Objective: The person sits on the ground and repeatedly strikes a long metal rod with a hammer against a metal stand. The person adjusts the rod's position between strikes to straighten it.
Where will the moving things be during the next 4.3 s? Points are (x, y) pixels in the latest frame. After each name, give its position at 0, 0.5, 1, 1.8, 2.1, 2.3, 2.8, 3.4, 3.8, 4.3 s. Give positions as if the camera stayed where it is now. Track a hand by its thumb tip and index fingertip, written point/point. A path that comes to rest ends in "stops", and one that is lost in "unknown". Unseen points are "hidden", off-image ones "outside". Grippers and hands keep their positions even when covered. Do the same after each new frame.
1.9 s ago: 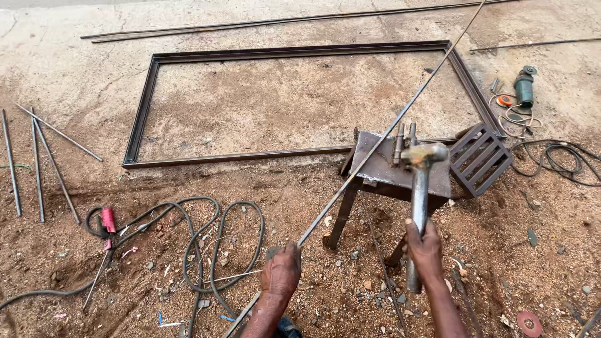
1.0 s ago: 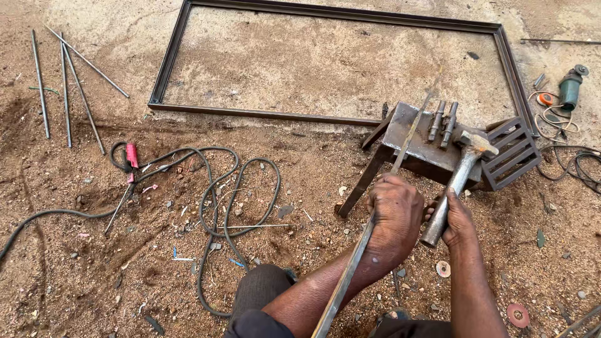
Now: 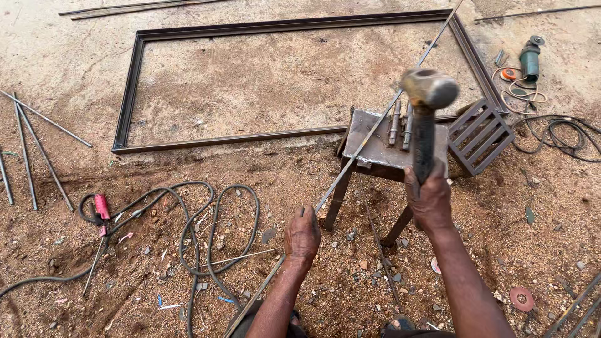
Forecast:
long metal rod: (344, 171) (343, 153) (345, 146) (346, 157) (339, 169) (321, 185) (316, 228) (331, 246) (325, 298) (339, 285)
metal-handled hammer: (424, 141) (395, 139) (391, 140) (418, 154) (429, 172) (418, 163) (420, 188) stops
left hand: (309, 217)/(312, 221) (330, 191)/(323, 187) (320, 177)/(327, 172) (288, 239)/(292, 233) (289, 234)/(295, 229) (289, 231)/(293, 227) outside/(323, 326) outside outside outside
right hand: (412, 169)/(421, 162) (396, 163)/(408, 159) (389, 159)/(395, 163) (407, 171)/(408, 176) (425, 178)/(412, 190) (414, 169)/(421, 176) (329, 205)/(323, 206) (346, 200)/(339, 200) (362, 218)/(342, 210) (364, 216)/(348, 212)

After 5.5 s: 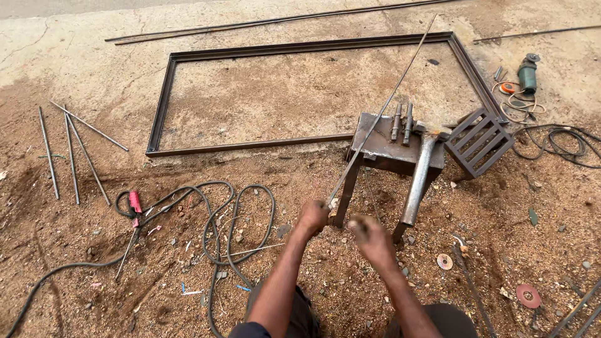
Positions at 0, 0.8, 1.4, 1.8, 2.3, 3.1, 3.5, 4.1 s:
long metal rod: (344, 176) (353, 165) (353, 163) (354, 163) (350, 197) (367, 237) (375, 232) (375, 236)
metal-handled hammer: (421, 171) (473, 124) (427, 172) (433, 167) (424, 169) stops
left hand: (324, 207)/(326, 214) (321, 204)/(319, 200) (320, 203)/(319, 202) (270, 270)/(266, 268) (309, 277)/(305, 257) outside outside outside
right hand: (353, 226)/(355, 218) (443, 183)/(457, 174) (417, 197)/(413, 202) (421, 184)/(415, 190) (356, 206)/(338, 209) (380, 184)/(363, 189) (385, 191)/(374, 196) (384, 197)/(371, 198)

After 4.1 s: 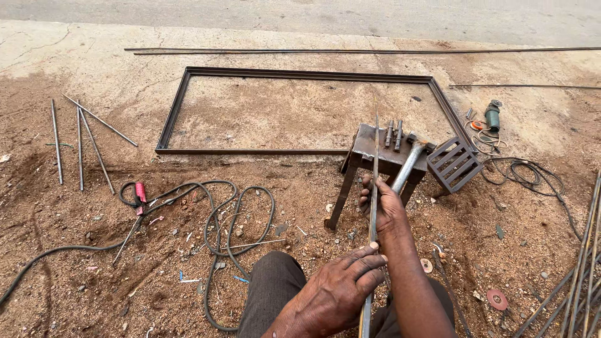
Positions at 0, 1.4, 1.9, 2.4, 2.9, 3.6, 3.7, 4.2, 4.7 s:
long metal rod: (374, 194) (365, 197) (373, 198) (371, 195) (375, 197) (354, 202) (345, 203) (304, 201) (302, 204)
left hand: (367, 294)/(382, 273) (351, 279)/(350, 253) (343, 239)/(362, 243) (367, 242)/(372, 247) (373, 233)/(383, 232) (346, 257)/(350, 259) (326, 269)/(327, 266) (226, 304)/(219, 300) (221, 294)/(246, 288)
right hand: (378, 177)/(368, 178) (374, 169)/(368, 170) (378, 171)/(374, 174) (380, 170)/(372, 171) (385, 168)/(371, 168) (362, 178)/(355, 180) (354, 183)/(347, 185) (322, 188)/(310, 194) (313, 194)/(305, 196)

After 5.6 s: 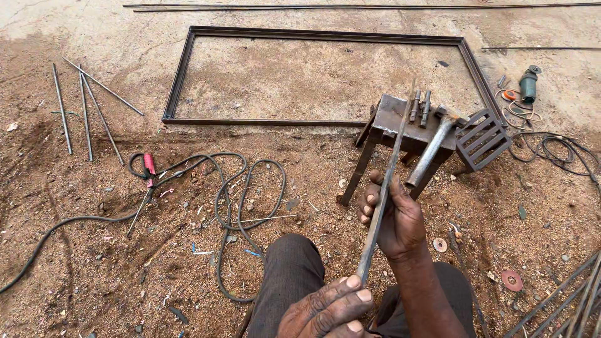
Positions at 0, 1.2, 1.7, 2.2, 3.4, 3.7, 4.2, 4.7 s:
long metal rod: (383, 195) (378, 195) (375, 192) (378, 193) (381, 194) (368, 198) (367, 194) (378, 189)
left hand: (359, 327)/(355, 320) (377, 274)/(365, 246) (372, 255)/(361, 227) (383, 253)/(363, 231) (370, 249)/(365, 223) (384, 287)/(378, 271) (391, 260)/(394, 243) (423, 265)/(422, 247)
right hand: (399, 178)/(373, 175) (391, 193)/(369, 190) (391, 185)/(365, 177) (394, 182)/(371, 174) (395, 181)/(382, 173) (379, 185)/(369, 178) (382, 173)/(371, 169) (393, 162)/(381, 160)

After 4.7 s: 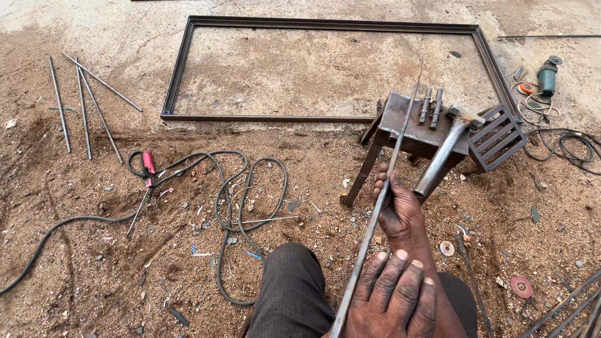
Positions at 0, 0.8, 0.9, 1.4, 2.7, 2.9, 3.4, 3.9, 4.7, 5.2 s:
long metal rod: (380, 199) (344, 190) (346, 178) (376, 150) (377, 143) (369, 145) (356, 153) (364, 148) (382, 168) (364, 176)
metal-handled hammer: (444, 150) (444, 150) (444, 150) (459, 157) (436, 111) (457, 89) (464, 88) (456, 165) (443, 158) (445, 156)
left hand: (429, 300)/(428, 280) (316, 225)/(315, 211) (313, 220)/(315, 206) (352, 183)/(343, 178) (352, 164)/(357, 151) (338, 171)/(342, 157) (313, 191)/(318, 174) (324, 186)/(326, 172) (395, 163)/(381, 155) (380, 152)/(375, 156)
right hand: (397, 171)/(384, 168) (349, 190)/(344, 187) (378, 188)/(374, 181) (441, 180)/(452, 178) (439, 142)/(452, 135) (446, 135)/(459, 128) (450, 132)/(460, 134) (444, 173)/(438, 180) (439, 177)/(430, 185) (444, 175)/(431, 181)

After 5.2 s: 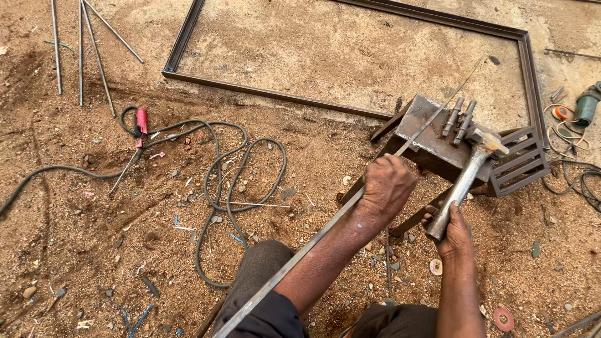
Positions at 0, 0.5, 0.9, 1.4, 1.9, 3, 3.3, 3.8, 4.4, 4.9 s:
long metal rod: (368, 188) (374, 166) (366, 187) (374, 200) (357, 213) (365, 171) (374, 166) (364, 165) (359, 164) (391, 143)
metal-handled hammer: (463, 182) (462, 188) (469, 188) (469, 188) (469, 188) (481, 188) (464, 198) (460, 141) (447, 145) (452, 145)
left hand: (392, 166)/(386, 169) (364, 178)/(354, 179) (287, 251)/(297, 223) (289, 298)/(284, 279) (279, 296)/(282, 269) (274, 232)/(276, 225) (291, 219)/(292, 210) (291, 214)/(295, 206) (302, 204)/(296, 204) (385, 142)/(375, 146)
right hand: (456, 202)/(441, 204) (449, 211)/(446, 210) (416, 215)/(422, 205) (398, 198)/(366, 187) (366, 210)/(355, 208) (451, 204)/(466, 208) (460, 190)/(449, 194) (454, 157)/(472, 154) (441, 170)/(457, 165) (442, 162)/(456, 157)

